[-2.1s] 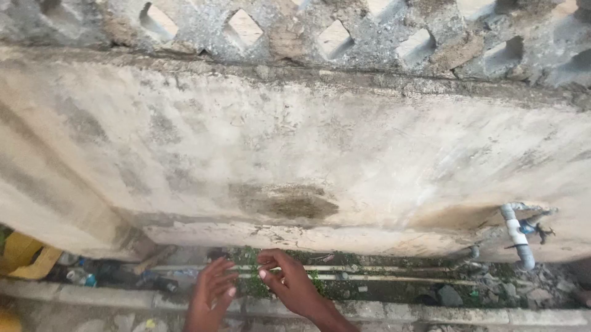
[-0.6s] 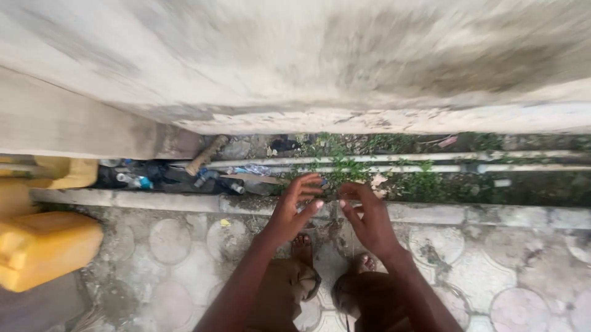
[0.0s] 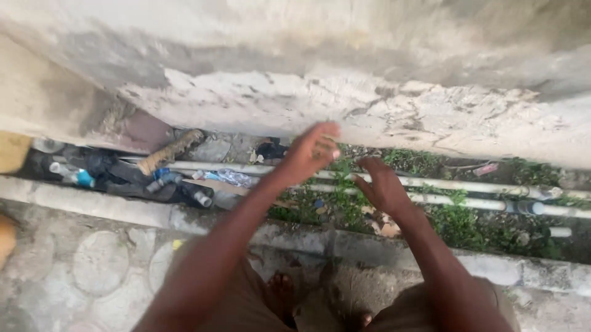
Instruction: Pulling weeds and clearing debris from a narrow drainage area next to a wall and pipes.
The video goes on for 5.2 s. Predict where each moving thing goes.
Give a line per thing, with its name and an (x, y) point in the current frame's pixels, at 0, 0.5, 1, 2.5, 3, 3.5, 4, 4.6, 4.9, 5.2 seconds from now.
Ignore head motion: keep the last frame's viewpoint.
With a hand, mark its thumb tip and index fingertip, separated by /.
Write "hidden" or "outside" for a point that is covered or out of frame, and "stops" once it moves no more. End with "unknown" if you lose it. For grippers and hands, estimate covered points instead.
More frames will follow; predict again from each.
bunch of green weeds: (344, 168) (344, 168) (341, 158) (311, 170) (224, 195) (205, 195) (318, 156) (293, 165) (293, 169) (302, 171)
left hand: (337, 151)/(339, 127) (341, 141)/(338, 116) (347, 133)/(343, 104) (325, 142)/(328, 141) (257, 174)/(266, 162) (251, 174)/(259, 170) (342, 154)/(342, 141) (312, 150)/(325, 145) (300, 151)/(318, 158) (303, 155)/(320, 162)
right hand: (353, 178)/(357, 164) (329, 186)/(327, 168) (346, 172)/(341, 159) (348, 123)/(345, 125) (316, 159)/(317, 155) (322, 158)/(323, 159) (341, 151)/(337, 149) (343, 172)/(353, 162) (336, 184)/(351, 163) (353, 172)/(358, 168)

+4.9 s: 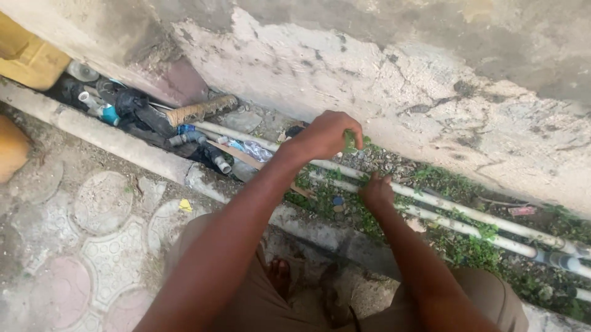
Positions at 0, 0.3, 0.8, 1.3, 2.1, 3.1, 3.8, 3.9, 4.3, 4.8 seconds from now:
bunch of green weeds: (351, 140) (353, 144) (349, 146) (381, 146) (362, 133) (363, 134) (389, 139) (391, 138) (378, 139) (377, 142)
left hand: (342, 137)/(360, 150) (345, 142)/(361, 154) (341, 144)/(357, 156) (370, 151)/(388, 141) (377, 132)/(381, 134) (378, 136)/(385, 136) (401, 147)/(406, 147) (405, 145)/(409, 146) (392, 145)/(398, 146) (388, 151)/(393, 151)
right hand: (357, 189)/(378, 173) (376, 183)/(382, 180) (370, 193)/(370, 190) (392, 161)/(395, 167) (418, 130)/(416, 133) (361, 205)/(365, 206) (373, 206)/(384, 215) (366, 202)/(379, 214) (366, 195)/(370, 208) (378, 220)/(382, 220)

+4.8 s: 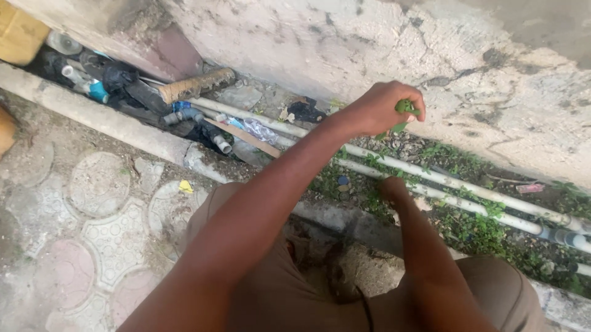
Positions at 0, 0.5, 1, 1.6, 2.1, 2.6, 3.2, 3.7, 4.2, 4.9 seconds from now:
bunch of green weeds: (404, 112) (419, 129) (406, 115) (408, 124) (403, 118) (358, 89) (310, 86) (302, 92) (341, 92) (342, 84)
left hand: (415, 121)/(421, 121) (414, 142)/(420, 132) (403, 126)/(398, 115) (405, 136)/(402, 123) (403, 137)/(398, 121) (365, 101)/(358, 100) (319, 94)/(315, 93) (307, 98)/(303, 97) (345, 99)/(338, 98) (344, 95)/(340, 89)
right hand: (384, 196)/(389, 195) (424, 128)/(420, 137) (390, 177)/(399, 188) (388, 199)/(397, 195) (396, 143)/(392, 155) (355, 91)/(359, 125) (290, 162)/(277, 145) (297, 147)/(297, 147) (321, 148)/(322, 137) (330, 137)/(334, 140)

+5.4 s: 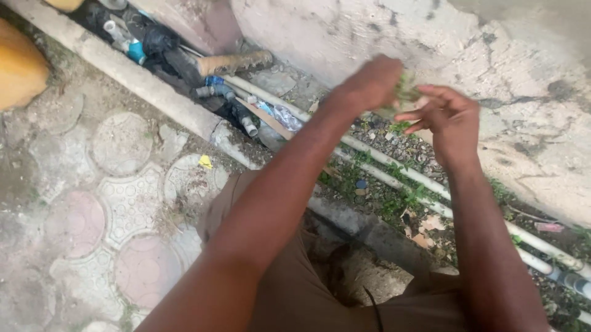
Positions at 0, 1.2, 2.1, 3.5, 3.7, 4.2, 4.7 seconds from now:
bunch of green weeds: (403, 92) (416, 78) (435, 115) (432, 94) (409, 89) (407, 87) (419, 96)
left hand: (395, 97)/(394, 92) (421, 85)/(408, 84) (436, 128)/(439, 110) (432, 104)/(435, 82) (409, 102)/(412, 83) (404, 100)/(408, 85) (418, 112)/(421, 84)
right hand: (424, 101)/(413, 93) (418, 150)/(423, 148) (460, 124)/(459, 125) (345, 181)/(328, 164) (330, 172)/(332, 168) (323, 176)/(325, 178) (388, 164)/(384, 156)

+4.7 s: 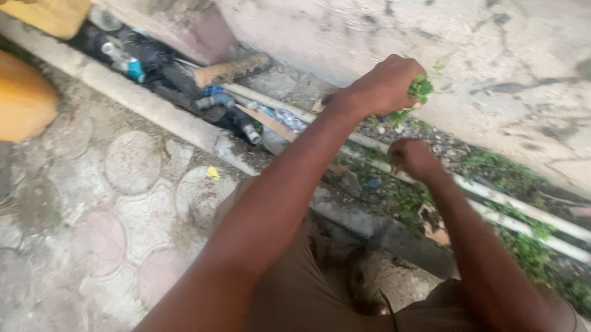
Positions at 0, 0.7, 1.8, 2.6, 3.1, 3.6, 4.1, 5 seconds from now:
bunch of green weeds: (418, 89) (452, 115) (432, 128) (440, 119) (435, 123) (455, 124) (450, 119) (454, 122)
left hand: (419, 107)/(420, 76) (453, 130)/(451, 120) (413, 132)/(417, 133) (426, 128)/(425, 123) (418, 130)/(418, 122) (433, 129)/(440, 122) (431, 121)/(436, 114) (433, 122)/(454, 103)
right hand: (396, 162)/(391, 153) (482, 113)/(472, 114) (440, 139)/(443, 151) (403, 189)/(428, 198) (421, 193)/(427, 195) (447, 136)/(450, 149) (459, 112)/(449, 131) (399, 204)/(404, 206)

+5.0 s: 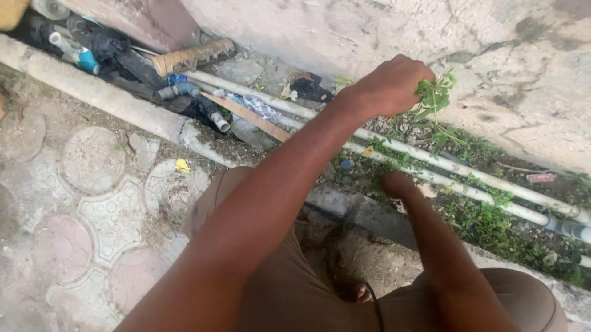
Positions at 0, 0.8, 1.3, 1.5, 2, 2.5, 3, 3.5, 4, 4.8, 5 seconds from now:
bunch of green weeds: (434, 96) (432, 102) (426, 101) (421, 98) (420, 101) (426, 100) (416, 106) (409, 97) (410, 100) (400, 101) (399, 103)
left hand: (413, 97)/(433, 77) (412, 102)/(427, 79) (406, 96)/(416, 94) (402, 95)/(419, 79) (402, 98)/(421, 80) (408, 94)/(426, 78) (395, 99)/(414, 84) (390, 93)/(409, 75) (392, 99)/(411, 79) (381, 98)/(398, 78) (382, 97)/(400, 85)
right hand: (382, 184)/(386, 186) (380, 190)/(387, 192) (353, 156)/(357, 157) (340, 157)/(357, 160) (345, 156)/(351, 156) (355, 147)/(361, 140) (347, 136)/(359, 143) (361, 139)/(363, 143) (342, 144)/(356, 147) (364, 148)/(369, 145) (368, 122)/(370, 126)

